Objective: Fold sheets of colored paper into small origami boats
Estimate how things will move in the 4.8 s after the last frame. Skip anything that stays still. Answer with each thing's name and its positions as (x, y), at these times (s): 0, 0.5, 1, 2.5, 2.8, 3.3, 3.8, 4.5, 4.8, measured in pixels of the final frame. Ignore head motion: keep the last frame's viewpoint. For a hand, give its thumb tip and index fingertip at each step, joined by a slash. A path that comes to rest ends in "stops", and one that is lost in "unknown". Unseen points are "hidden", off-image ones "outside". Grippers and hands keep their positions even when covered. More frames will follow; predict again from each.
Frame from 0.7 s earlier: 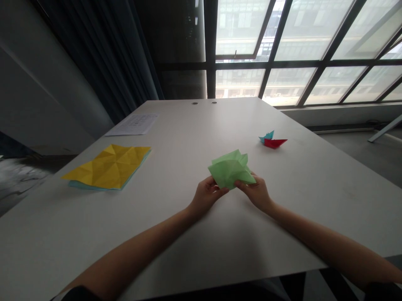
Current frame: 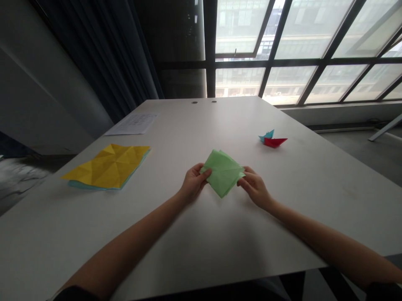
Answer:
green origami paper: (222, 172) (220, 193) (220, 203) (219, 193) (224, 179) (225, 177) (225, 190) (227, 193) (225, 178)
left hand: (212, 171)/(209, 167) (217, 182)/(217, 169) (221, 183)/(218, 173) (219, 177)/(215, 175) (216, 169)/(218, 176) (222, 181)/(221, 173) (223, 185)/(227, 176) (223, 183)/(222, 164) (222, 182)/(222, 177)
right hand: (239, 179)/(237, 184) (231, 184)/(231, 166) (229, 184)/(224, 182) (231, 190)/(228, 178) (232, 181)/(233, 180) (233, 181)/(233, 176) (234, 182)/(232, 179) (233, 181)/(234, 170) (238, 176)/(244, 168)

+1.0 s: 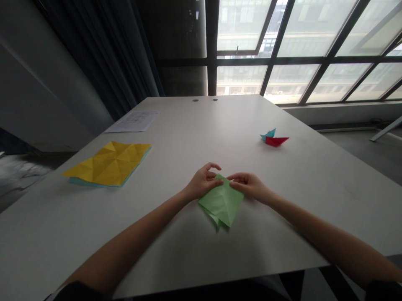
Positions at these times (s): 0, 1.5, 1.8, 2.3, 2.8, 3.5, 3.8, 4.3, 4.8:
green origami paper: (222, 201) (222, 191) (227, 177) (228, 175) (228, 188) (229, 191) (228, 176) stops
left hand: (224, 181)/(221, 171) (221, 175)/(217, 173) (218, 167)/(220, 174) (224, 179)/(224, 170) (226, 183)/(229, 174) (226, 181)/(225, 162) (225, 180)/(224, 175) (220, 171)/(221, 173) (219, 168)/(220, 176)
right hand: (231, 182)/(227, 181) (233, 188)/(230, 176) (235, 179)/(235, 179) (235, 179)/(235, 175) (236, 180)/(234, 177) (236, 179)/(236, 168) (241, 174)/(247, 166) (240, 174)/(243, 172) (239, 171)/(246, 174)

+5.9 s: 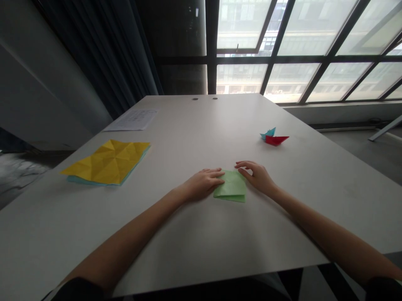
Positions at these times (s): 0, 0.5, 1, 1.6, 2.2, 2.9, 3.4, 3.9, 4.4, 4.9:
green origami paper: (231, 186) (221, 170) (221, 170) (221, 169) (224, 171) (226, 175) (224, 177) stops
left hand: (218, 184)/(225, 183) (217, 181)/(217, 176) (219, 184)/(218, 175) (222, 187)/(217, 175) (219, 187)/(225, 178) (219, 189)/(225, 190) (220, 178)/(220, 167) unknown
right hand: (240, 169)/(236, 168) (229, 191)/(222, 185) (230, 191)/(222, 188) (233, 185)/(228, 182) (238, 183)/(233, 178) (236, 192)/(232, 192) (230, 203)/(222, 199) (237, 188)/(232, 186) (234, 190)/(232, 169) (232, 190)/(229, 172)

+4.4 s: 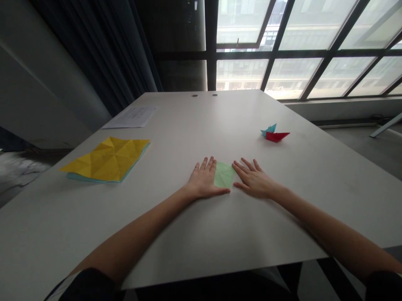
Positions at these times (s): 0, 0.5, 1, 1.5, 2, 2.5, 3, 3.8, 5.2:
left hand: (228, 191)/(216, 160) (228, 188)/(213, 160) (210, 167)/(210, 164) (213, 173)/(213, 168) (213, 174)/(212, 170) (214, 175)/(215, 168) (213, 174)/(214, 174) (211, 176)/(216, 176) (215, 189)/(225, 179)
right hand: (234, 185)/(232, 164) (232, 185)/(229, 167) (233, 181)/(230, 179) (241, 171)/(237, 166) (239, 174)/(235, 165) (239, 172)/(234, 168) (239, 177)/(236, 174) (244, 175)/(237, 178) (237, 180)/(235, 180)

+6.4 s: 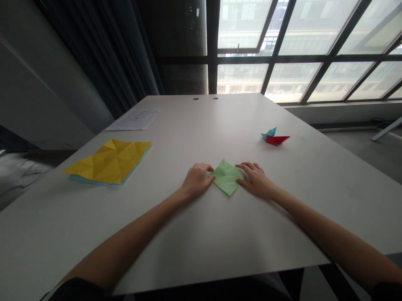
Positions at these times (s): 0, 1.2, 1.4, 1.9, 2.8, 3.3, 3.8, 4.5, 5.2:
green origami paper: (227, 177) (227, 179) (227, 179) (226, 179) (227, 179) (229, 181) (228, 180) (226, 163) (230, 181)
left hand: (214, 177)/(213, 173) (216, 186)/(221, 185) (215, 189)/(223, 187) (212, 192)/(223, 190) (218, 194)/(218, 191) (223, 187)/(218, 184) (219, 181)/(214, 173) (213, 168)/(212, 159) (226, 178)/(230, 173)
right hand: (238, 180)/(235, 166) (234, 188)/(225, 186) (233, 191)/(225, 190) (240, 198)/(229, 200) (239, 201)/(233, 202) (239, 179)/(237, 170) (240, 174)/(240, 174) (251, 163)/(246, 157) (238, 182)/(234, 178)

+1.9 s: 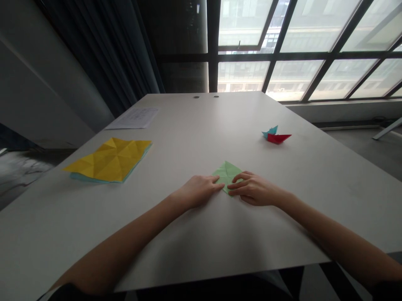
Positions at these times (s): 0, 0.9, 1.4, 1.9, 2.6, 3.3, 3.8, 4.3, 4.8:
green origami paper: (227, 177) (228, 177) (230, 179) (230, 178) (227, 161) (232, 179) (230, 169) (222, 171) (218, 168)
left hand: (213, 191)/(224, 189) (219, 192)/(219, 190) (224, 186)/(219, 183) (220, 180)/(215, 171) (214, 166)/(213, 157) (227, 176)/(231, 171) (221, 170)/(218, 169) (208, 167)/(209, 165) (206, 166)/(209, 166)
right hand: (241, 196)/(230, 199) (241, 199)/(234, 201) (240, 178)/(238, 168) (241, 172)/(242, 172) (253, 161)/(248, 155) (239, 180)/(235, 176) (241, 171)/(239, 170) (237, 171)/(234, 170) (233, 163)/(227, 163)

